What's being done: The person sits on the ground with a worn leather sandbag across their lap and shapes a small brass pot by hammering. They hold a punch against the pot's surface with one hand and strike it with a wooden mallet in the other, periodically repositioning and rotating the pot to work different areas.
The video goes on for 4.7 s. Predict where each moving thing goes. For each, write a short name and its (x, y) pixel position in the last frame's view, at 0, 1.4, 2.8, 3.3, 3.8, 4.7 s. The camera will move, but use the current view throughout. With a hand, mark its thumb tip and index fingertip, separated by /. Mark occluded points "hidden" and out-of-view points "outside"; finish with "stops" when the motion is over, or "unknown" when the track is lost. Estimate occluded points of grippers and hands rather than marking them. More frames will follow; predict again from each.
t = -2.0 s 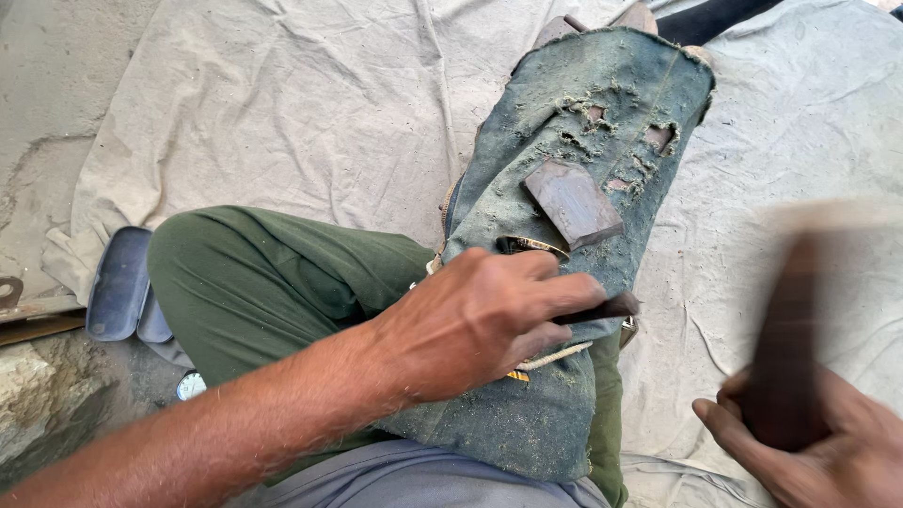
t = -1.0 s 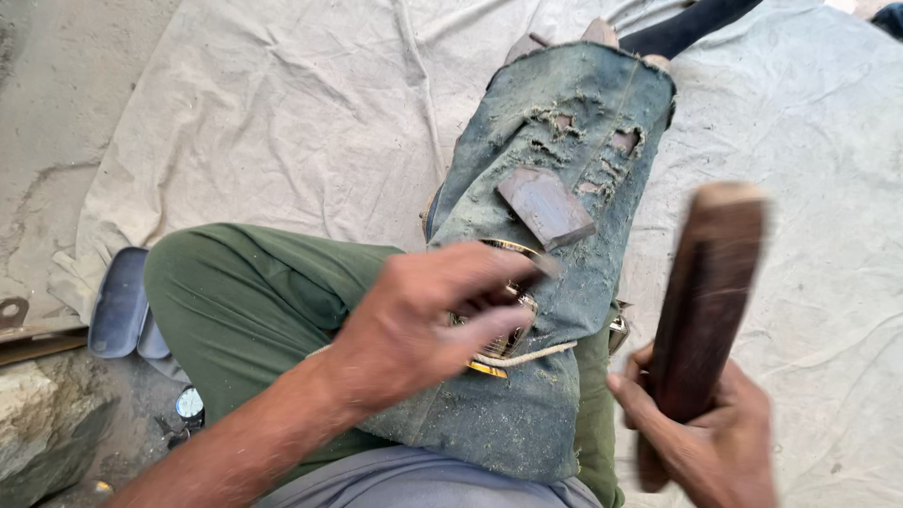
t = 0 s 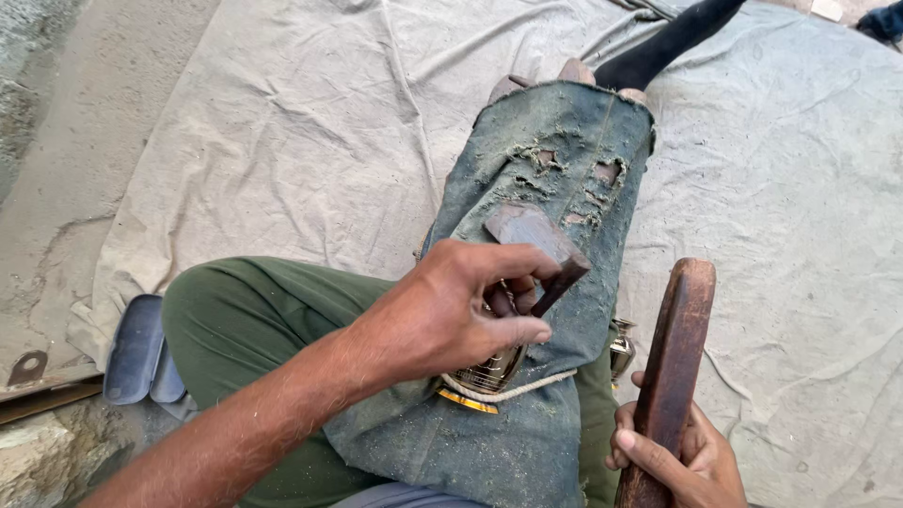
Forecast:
dark wooden mallet stick: (669, 384) (793, 469) (799, 422) (727, 284) (823, 111) (774, 322)
dark metal punch: (557, 288) (621, 363) (604, 340) (557, 285) (510, 286) (587, 297)
left hand: (546, 337)/(562, 279) (593, 346)/(626, 352) (558, 360)/(618, 329) (547, 325)/(554, 271) (529, 314)/(506, 286) (559, 336)/(585, 282)
right hand: (627, 420)/(644, 378) (674, 470)/(690, 475) (696, 466)/(742, 418) (750, 360)/(739, 278) (765, 285)/(767, 202) (720, 406)/(745, 365)

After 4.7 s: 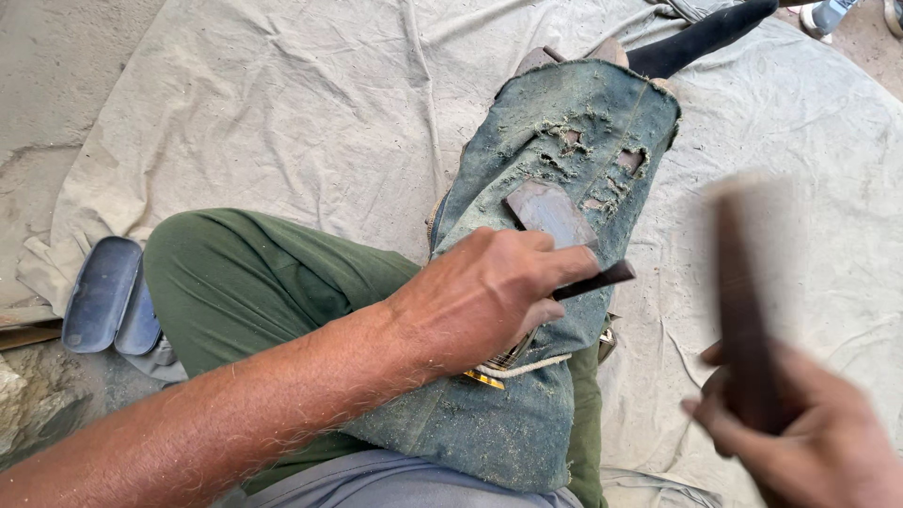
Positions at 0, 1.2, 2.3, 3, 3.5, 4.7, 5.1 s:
dark wooden mallet stick: (748, 325) (811, 447) (826, 147) (711, 210) (591, 331) (645, 395) (618, 447)
dark metal punch: (590, 284) (605, 293) (547, 251) (492, 251) (477, 288) (592, 330) (594, 357)
left hand: (557, 318)/(590, 268) (565, 330)/(616, 284) (548, 297)/(549, 245) (515, 277)/(499, 244) (473, 323)/(474, 270) (556, 322)/(591, 324) (573, 339)/(590, 355)
right hand: (689, 398)/(716, 362) (678, 464)/(721, 449) (769, 312)/(782, 245) (767, 269)/(761, 199) (549, 388)/(550, 339) (596, 454)/(625, 432) (584, 479)/(605, 472)

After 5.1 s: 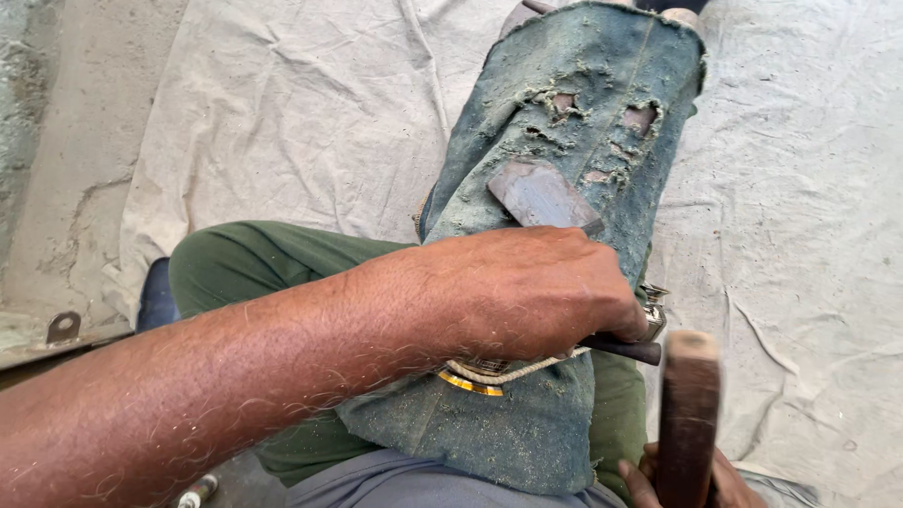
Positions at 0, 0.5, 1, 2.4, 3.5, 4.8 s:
dark wooden mallet stick: (687, 430) (732, 387) (766, 290) (649, 213) (723, 356) (687, 198)
dark metal punch: (621, 347) (571, 233) (569, 249) (488, 259) (593, 306) (510, 262)
left hand: (595, 329)/(618, 344) (549, 299)/(578, 215) (546, 298)/(574, 232) (517, 283)/(490, 259) (558, 336)/(600, 293) (526, 302)/(501, 246)
right hand: (649, 464)/(673, 457) (660, 423)/(683, 405) (709, 379)/(745, 322) (728, 243)/(701, 171) (669, 415)/(693, 398) (762, 262)/(735, 161)

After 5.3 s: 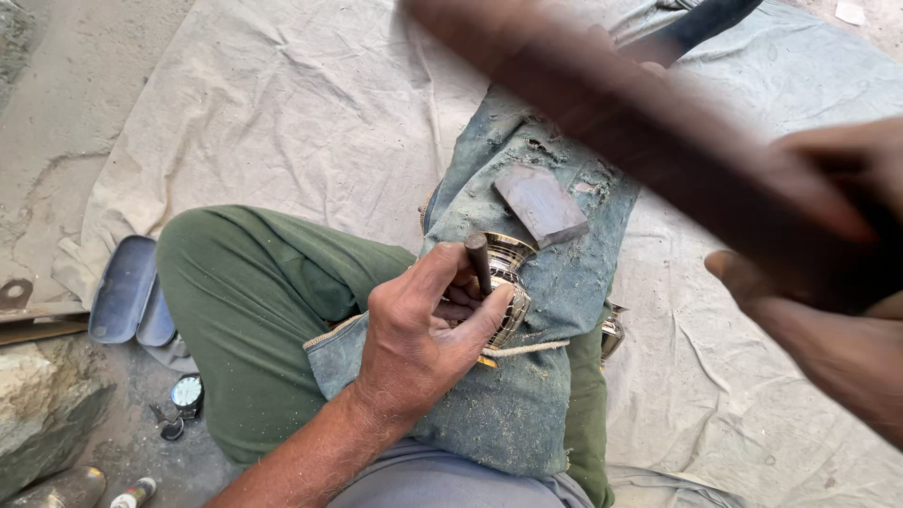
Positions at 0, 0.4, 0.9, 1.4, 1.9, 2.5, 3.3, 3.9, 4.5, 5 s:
dark wooden mallet stick: (663, 148) (698, 158) (686, 324) (670, 427) (600, 360) (691, 360) (862, 415) (888, 281) (748, 244) (754, 349)
dark metal punch: (481, 267) (520, 267) (573, 298) (578, 348) (469, 267) (540, 285) (595, 331) (490, 263) (527, 269) (580, 315)
left hand: (506, 296)/(479, 272) (525, 305)/(513, 260) (537, 332)/(562, 295) (548, 336)/(574, 344) (458, 305)/(479, 256) (518, 323)/(540, 273) (549, 353)/(598, 320) (518, 301)/(491, 264) (534, 315)/(527, 248) (543, 345)/(584, 299)
right hand: (714, 277)/(701, 181) (695, 304)/(712, 257) (676, 388)/(695, 355) (599, 462)/(619, 455) (543, 404)/(559, 378) (634, 433)/(665, 386) (755, 475)/(796, 458) (777, 324)/(791, 288) (802, 273)/(804, 229) (783, 409)/(806, 373)

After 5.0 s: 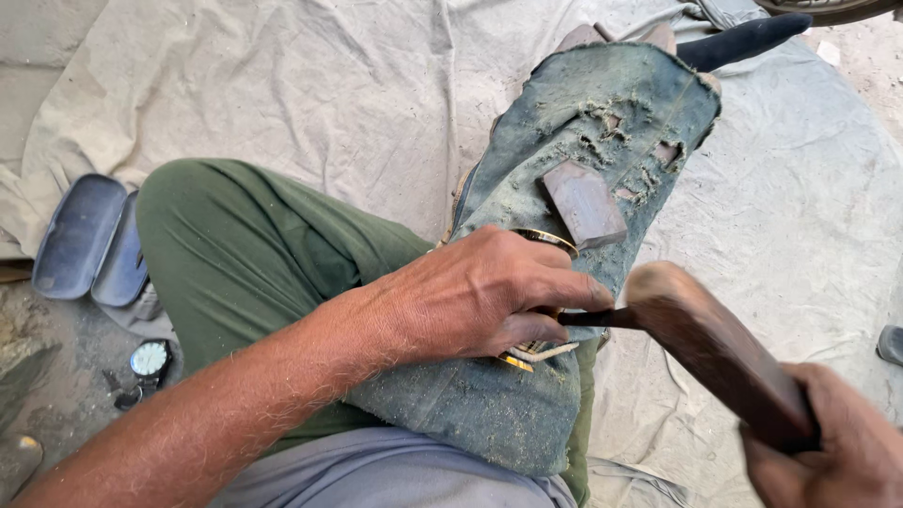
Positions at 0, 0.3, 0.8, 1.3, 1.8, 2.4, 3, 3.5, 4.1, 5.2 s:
dark wooden mallet stick: (727, 360) (761, 377) (822, 405) (872, 318) (656, 218) (691, 343) (695, 369) (736, 404) (675, 294) (665, 190)
dark metal punch: (595, 319) (612, 319) (609, 316) (526, 261) (530, 264) (593, 311) (609, 318) (608, 322) (588, 290) (525, 269)
left hand: (554, 344)/(602, 303) (577, 346)/(645, 305) (566, 343)/(625, 304) (546, 304)/(530, 248) (545, 304)/(526, 252) (567, 344)/(598, 309) (562, 320)/(630, 309) (573, 315)/(636, 315) (556, 324)/(590, 280) (543, 304)/(526, 263)
right hand: (744, 415)/(771, 386) (706, 421)/(727, 413) (714, 401)/(740, 402) (758, 347)/(799, 299) (746, 278)/(734, 218) (690, 388)/(721, 358) (621, 402)/(648, 382) (631, 394)/(666, 375) (690, 353)/(708, 311) (765, 270)/(737, 212)

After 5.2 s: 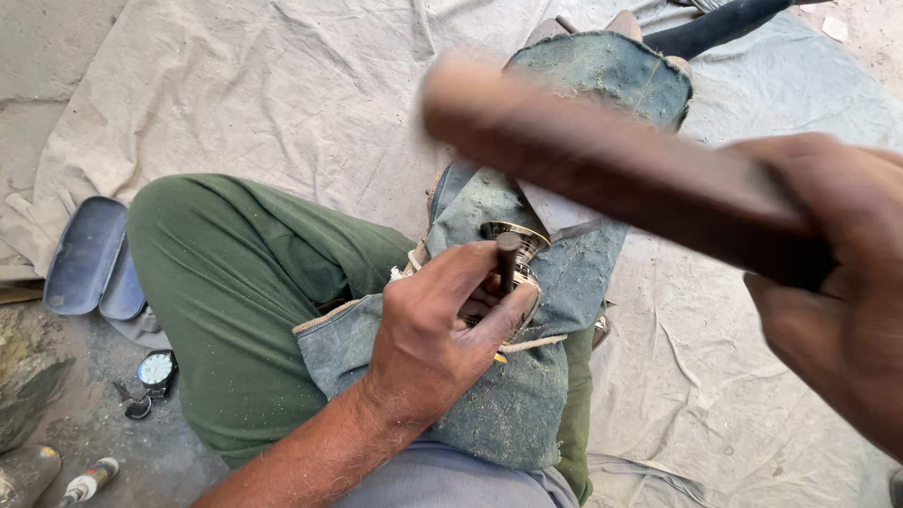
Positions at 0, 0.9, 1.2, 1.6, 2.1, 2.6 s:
dark wooden mallet stick: (642, 176) (749, 218) (645, 228) (721, 196) (658, 398) (634, 442)
dark metal punch: (506, 264) (494, 248) (501, 252) (510, 249) (601, 331) (592, 380)
left hand: (526, 298)/(507, 258) (517, 285)/(491, 254) (519, 283)/(502, 241) (529, 281)/(520, 243) (589, 322)/(589, 332) (578, 364)/(569, 359)
right hand: (749, 251)/(713, 193) (733, 312)/(755, 260) (748, 270)/(742, 213) (752, 297)/(788, 221) (590, 408)/(615, 401) (592, 418)/(607, 429)

